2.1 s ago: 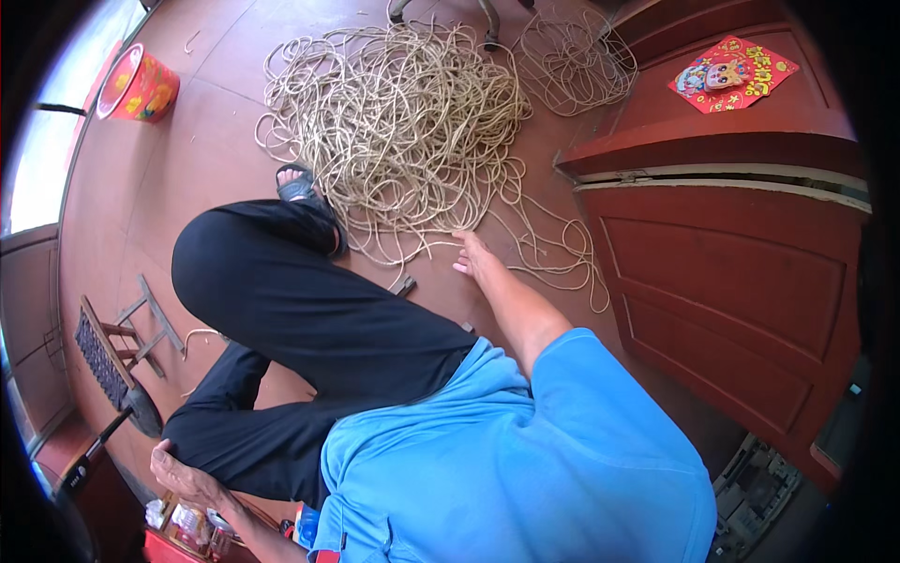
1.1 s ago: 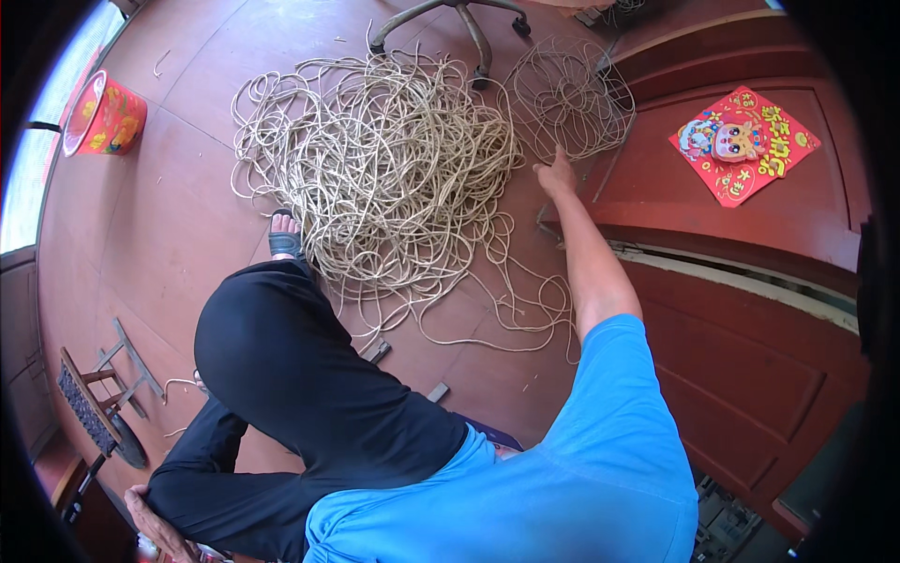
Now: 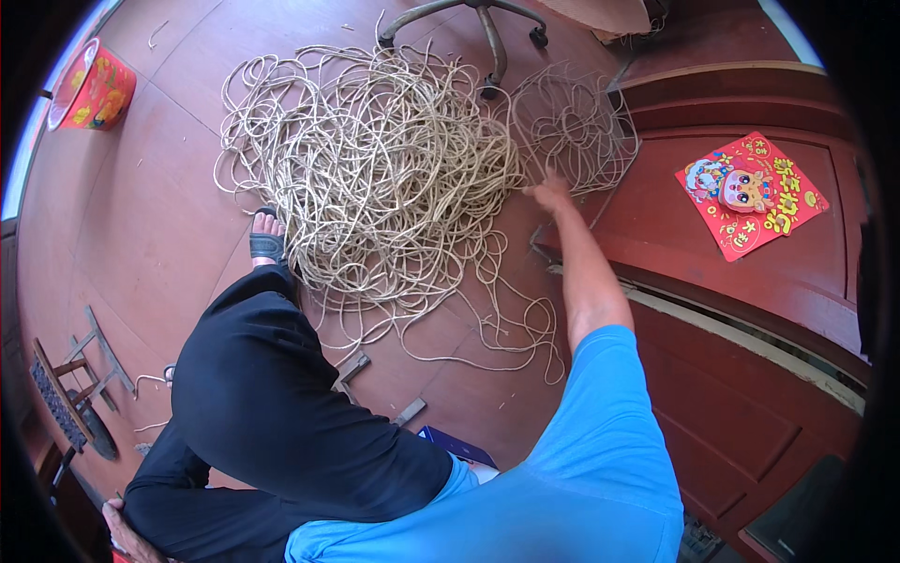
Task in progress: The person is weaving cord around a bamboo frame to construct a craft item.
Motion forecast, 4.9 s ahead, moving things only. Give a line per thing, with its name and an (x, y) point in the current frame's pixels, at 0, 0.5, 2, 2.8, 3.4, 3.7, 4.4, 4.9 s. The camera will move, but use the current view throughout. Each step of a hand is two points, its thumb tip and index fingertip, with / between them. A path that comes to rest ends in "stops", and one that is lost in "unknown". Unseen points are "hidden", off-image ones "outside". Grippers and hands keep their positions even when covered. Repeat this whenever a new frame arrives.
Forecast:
flower-shaped basket frame: (574, 129) (577, 119) (392, 274) (393, 273) (119, 189) (39, 298) (70, 326) (76, 330)
flower-shaped basket frame: (577, 132) (582, 123) (417, 298) (445, 216) (593, 138) (589, 138) (550, 203) (514, 247)
left hand: (109, 505)/(122, 504) (103, 500)/(114, 500) (391, 267)/(390, 278) (236, 290)/(272, 280) (29, 273)/(37, 239) unknown
right hand: (525, 187)/(547, 163) (578, 134)/(580, 146) (401, 362)/(409, 333) (536, 256)/(531, 262) (670, 197)/(653, 201) (683, 214)/(663, 209) (637, 222)/(618, 225) (572, 236)/(554, 234)

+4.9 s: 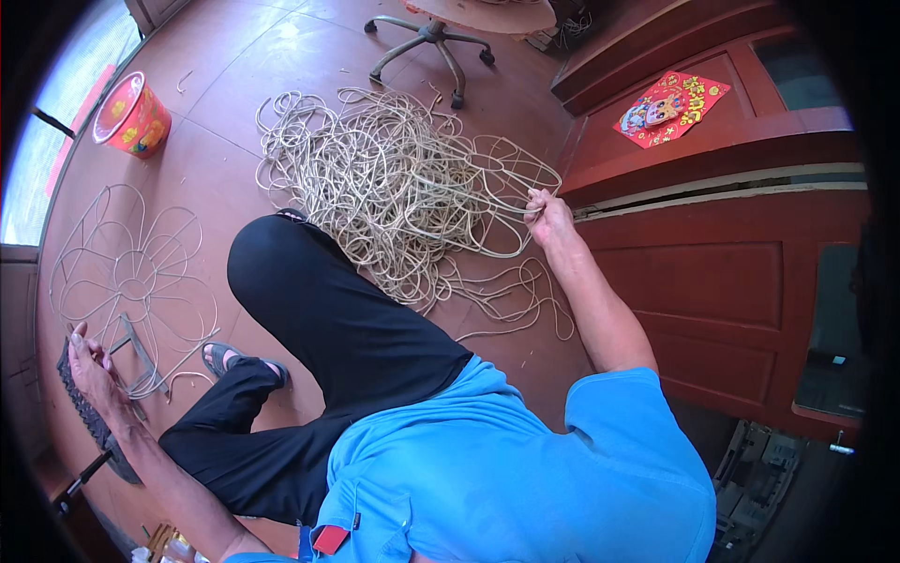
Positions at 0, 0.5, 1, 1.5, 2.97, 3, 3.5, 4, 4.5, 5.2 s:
flower-shaped basket frame: (134, 281) (138, 298) (140, 284) (98, 274) (238, 342) (240, 340) (224, 368) (211, 392) (215, 380) (215, 380)
flower-shaped basket frame: (499, 194) (511, 128) stops
left hand: (76, 332)/(81, 321) (79, 350)/(85, 338) (86, 330)/(93, 314) (64, 370)/(66, 349) (162, 388)/(179, 368) (169, 382)/(187, 364) (203, 400)/(232, 395) (244, 450)/(264, 448) (194, 475)/(210, 463) (274, 446)/(282, 433)
right hand: (544, 185)/(529, 186) (519, 167)/(525, 179) (485, 225)/(479, 224) (437, 154)/(429, 139) (236, 288)/(234, 302) (237, 287)/(235, 301) (249, 319)/(243, 341) (275, 390)/(268, 382) (332, 236)/(326, 242) (416, 238)/(414, 243)

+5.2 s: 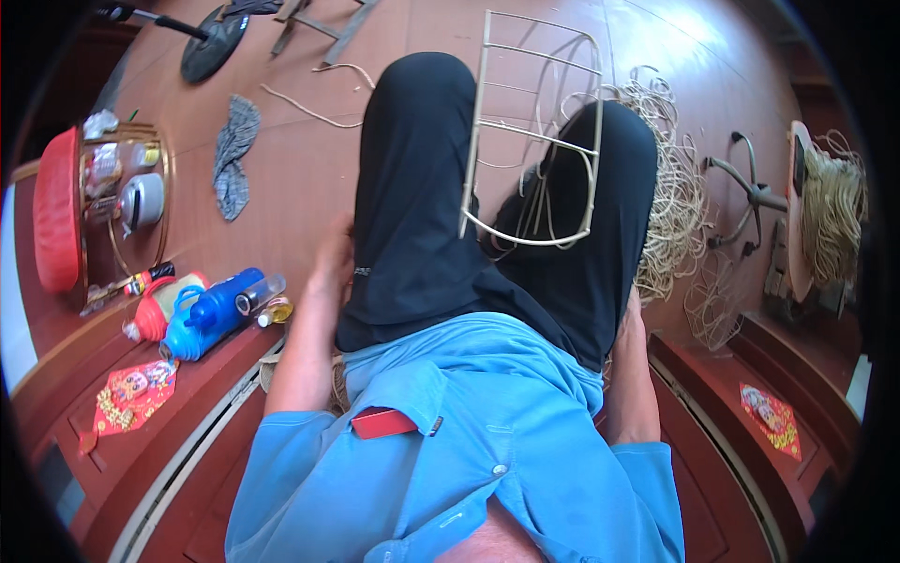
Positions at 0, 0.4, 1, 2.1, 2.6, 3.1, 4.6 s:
long beige cord strand: hidden hidden (609, 265) (657, 317) (606, 229) (540, 286) (538, 343)
left hand: (354, 206)/(373, 209) (349, 121)/(368, 121) (321, 116)/(327, 123) (607, 328)/(586, 332) (155, 98)/(167, 106) (177, 63)/(193, 52) (159, 69)/(176, 54)
right hand: (607, 261)/(601, 261) (602, 277)/(600, 275) (618, 259)/(607, 257) (730, 297)/(726, 304) (741, 319)/(739, 320) (772, 302)/(770, 303) (728, 285)/(715, 275)

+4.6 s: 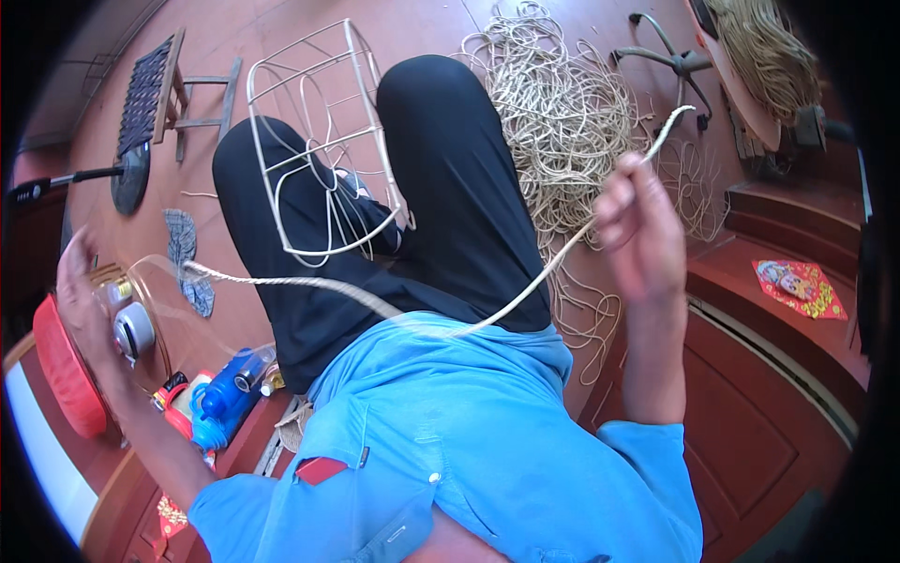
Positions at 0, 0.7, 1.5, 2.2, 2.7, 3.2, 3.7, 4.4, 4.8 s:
flower-shaped basket frame: (326, 141) (326, 141) (326, 141) (326, 141) (326, 141) (317, 129) stops
long beige cord strand: (450, 331) (438, 289) (373, 211) (415, 201) (420, 204) (392, 192) (389, 197) (391, 209) (381, 223)
left hand: (74, 252)/(82, 231) (416, 306)/(422, 263) (347, 220)/(340, 207) (387, 182)/(378, 170) (402, 182)/(391, 171) (378, 210)/(382, 189) (386, 215)/(386, 200) (401, 224)/(408, 205) (355, 222)/(378, 220)
right hand: (648, 167)/(623, 164) (486, 245)/(452, 252) (678, 452)/(689, 456) (438, 214)/(429, 195) (440, 210)/(433, 196) (434, 199)/(431, 192) (430, 204)/(428, 191) (431, 218)/(438, 191) (425, 205)/(431, 191)

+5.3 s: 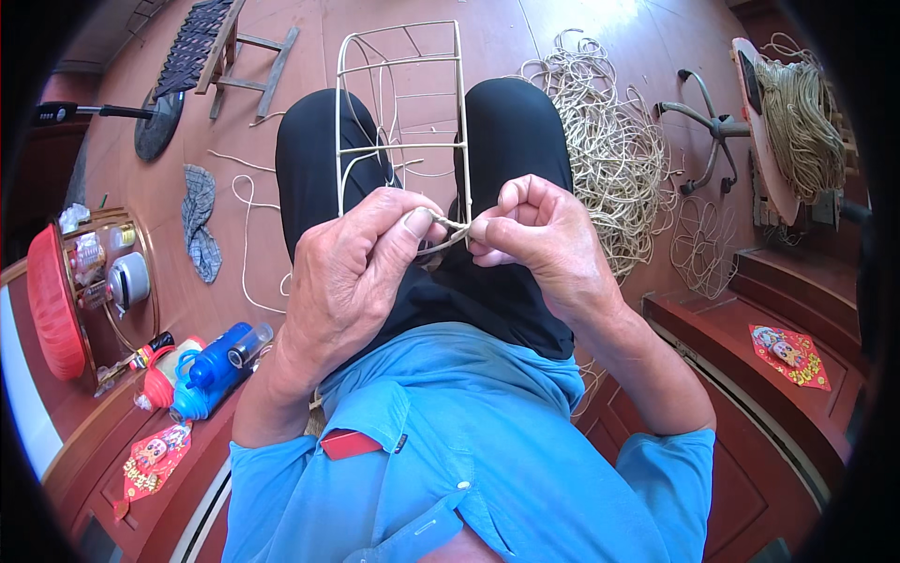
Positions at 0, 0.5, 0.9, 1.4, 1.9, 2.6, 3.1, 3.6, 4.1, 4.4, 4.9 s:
flower-shaped basket frame: (402, 127) (407, 137) (404, 139) (403, 141) (399, 143) (402, 150) (406, 127) (405, 136) (412, 141) (404, 144) (406, 144)
long beige cord strand: (447, 224) (415, 212) (391, 212) (383, 241) (375, 231) (412, 270) (394, 193) (343, 261) (329, 285) (303, 291) (366, 261)
left hand: (420, 213)/(436, 212) (389, 247)/(400, 232) (420, 253)/(426, 210) (433, 232)/(426, 233) (460, 215)/(462, 217) (487, 285)/(488, 273) (458, 205)/(447, 200) (399, 306)/(414, 293) (191, 304)/(201, 311) (119, 369)/(123, 370) (346, 276)/(336, 272)
right hand: (480, 221)/(498, 209) (485, 222)/(506, 208) (484, 216)/(507, 203) (490, 220)/(513, 209) (487, 220)/(522, 216) (490, 223)/(520, 211) (487, 223)/(475, 209) (480, 228)/(483, 215) (482, 225)/(488, 216) (475, 223)/(482, 214) (485, 221)/(491, 216)

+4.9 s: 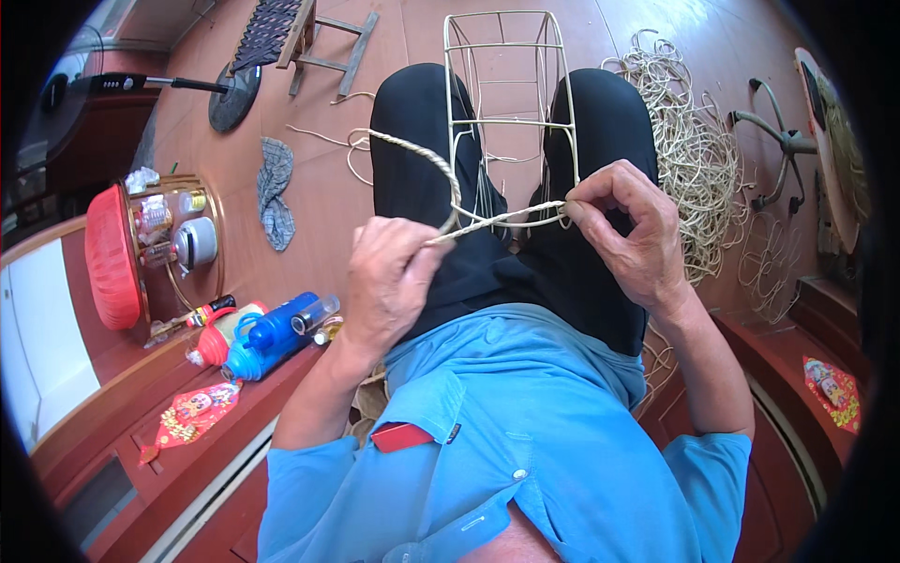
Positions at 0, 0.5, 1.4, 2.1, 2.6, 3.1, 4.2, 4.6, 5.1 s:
long beige cord strand: (457, 232) (375, 231) (359, 235) (409, 192) (441, 186) (452, 183) (398, 240) (389, 241) (441, 227)
left hand: (433, 247)/(424, 243) (215, 276)/(204, 274) (150, 283)/(150, 296) (325, 204)/(324, 193) (481, 280)/(505, 253) (544, 250)/(539, 200) (232, 281)/(226, 289) (214, 258)/(211, 241) (397, 246)/(394, 245)
right hand: (578, 205)/(584, 201) (581, 210)/(588, 203) (575, 205)/(579, 199) (578, 204)/(576, 194) (580, 208)/(569, 198) (575, 209)/(570, 197) (560, 224)/(573, 212) stops

